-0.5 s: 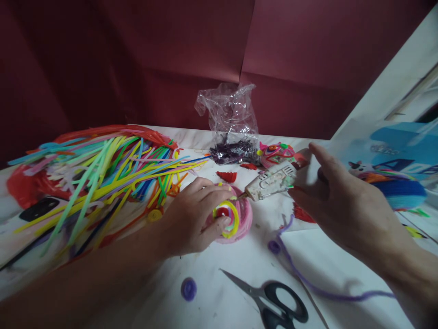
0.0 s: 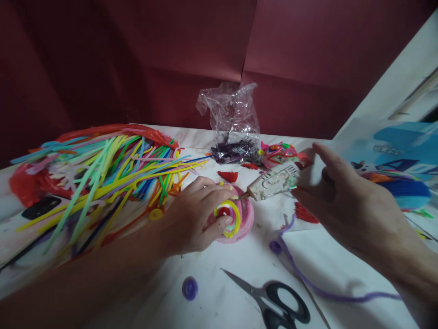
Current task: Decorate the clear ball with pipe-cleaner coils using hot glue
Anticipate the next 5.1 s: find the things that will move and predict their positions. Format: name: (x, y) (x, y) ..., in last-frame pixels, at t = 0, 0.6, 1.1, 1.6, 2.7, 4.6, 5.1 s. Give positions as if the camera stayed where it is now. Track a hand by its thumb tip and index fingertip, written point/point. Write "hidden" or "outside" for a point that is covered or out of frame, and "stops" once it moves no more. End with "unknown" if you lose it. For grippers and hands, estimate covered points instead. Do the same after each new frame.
white hot glue gun: (275, 182) (275, 181) (275, 182) (276, 181) (279, 183) (353, 250) (339, 261)
left hand: (227, 218)/(236, 200) (228, 217)/(238, 200) (228, 217)/(238, 200) (228, 217)/(238, 201) (229, 218)/(236, 205) (236, 235)/(241, 212) (232, 238)/(237, 217)
right hand: (304, 187)/(310, 147) (304, 188)/(311, 147) (303, 188)/(309, 147) (304, 185)/(312, 145) (305, 191)/(314, 148) (342, 221)/(332, 210) (236, 199)/(229, 186)

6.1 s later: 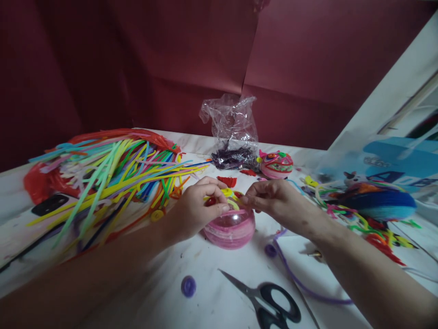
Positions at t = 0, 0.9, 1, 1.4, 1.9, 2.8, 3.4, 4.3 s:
clear pink ball with yellow-rimmed red eyes: (230, 220) (229, 222) (229, 222) (229, 223) (229, 223) (234, 228) (240, 239) (239, 240)
left hand: (229, 206)/(225, 208) (231, 208)/(226, 194) (231, 208)/(227, 195) (231, 208)/(231, 197) (232, 208)/(232, 196) (236, 202)/(239, 198) (249, 255)/(240, 205) (247, 249)/(238, 205)
right hand: (239, 200)/(248, 208) (229, 207)/(250, 212) (229, 208)/(251, 212) (234, 207)/(249, 212) (234, 208)/(249, 212) (252, 204)/(252, 193) (256, 251)/(249, 208) (250, 243)/(247, 210)

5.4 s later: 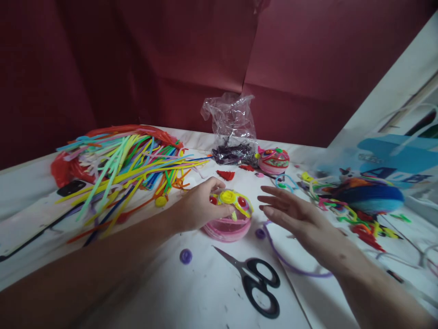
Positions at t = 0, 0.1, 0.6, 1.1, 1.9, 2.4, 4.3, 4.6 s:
clear pink ball with yellow-rimmed red eyes: (229, 215) (228, 216) (230, 211) (227, 209) (236, 206) (222, 215) stops
left hand: (235, 210)/(228, 191) (234, 208)/(227, 190) (240, 206)/(225, 188) (237, 198)/(222, 188) (226, 205)/(228, 180) (212, 228)/(211, 187) (220, 244)/(209, 190) (218, 241)/(211, 189)
right hand: (264, 206)/(260, 190) (262, 208)/(257, 191) (263, 208)/(257, 193) (252, 216)/(250, 194) (249, 227)/(263, 193) (245, 233)/(243, 208) stops

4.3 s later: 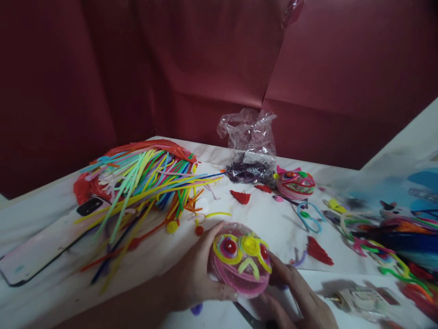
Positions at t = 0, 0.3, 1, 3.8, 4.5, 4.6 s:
right hand: (271, 290)/(268, 254) (272, 292)/(268, 255) (271, 289)/(268, 251) (263, 293)/(266, 252) (258, 291)/(260, 255) (258, 290)/(261, 253)

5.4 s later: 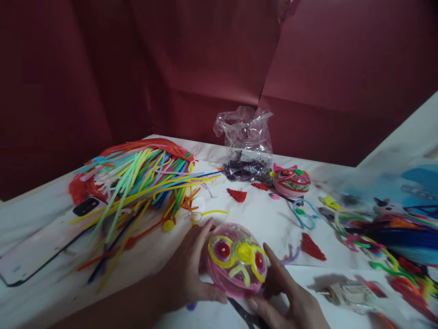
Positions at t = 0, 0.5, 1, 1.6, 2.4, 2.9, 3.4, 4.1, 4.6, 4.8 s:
pink ball with multicolored decorations: (292, 182) (292, 182) (292, 182) (292, 182) (292, 182) (292, 182) (292, 182) (293, 178) (302, 182) (302, 182)
left hand: (227, 304)/(210, 221) (229, 312)/(214, 223) (231, 308)/(221, 228) (230, 306)/(224, 229) (227, 297)/(222, 228) (226, 299)/(223, 227) (226, 295)/(223, 226) stops

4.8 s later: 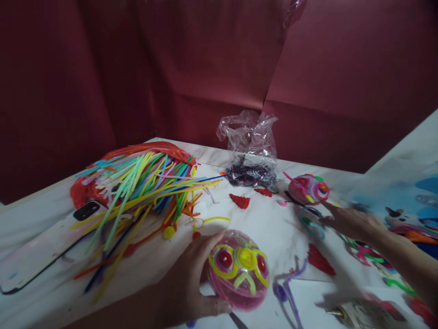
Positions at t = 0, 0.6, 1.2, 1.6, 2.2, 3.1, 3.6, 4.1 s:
clear pink ball with yellow-rimmed red eyes: (237, 269) (238, 268) (239, 271) (240, 274) (242, 273) (241, 272) (240, 279) (239, 283)
left hand: (227, 311)/(225, 235) (224, 308)/(224, 235) (224, 310)/(226, 235) (224, 309)/(226, 237) (229, 311)/(226, 237) (229, 316)/(222, 235) (233, 328)/(228, 240) outside/(227, 243)
right hand: (320, 215)/(324, 211) (323, 215)/(327, 210) (332, 198)/(339, 201) (307, 304)/(297, 255) (259, 304)/(268, 255) (255, 304)/(269, 255) (260, 309)/(273, 257) (253, 315)/(271, 260)

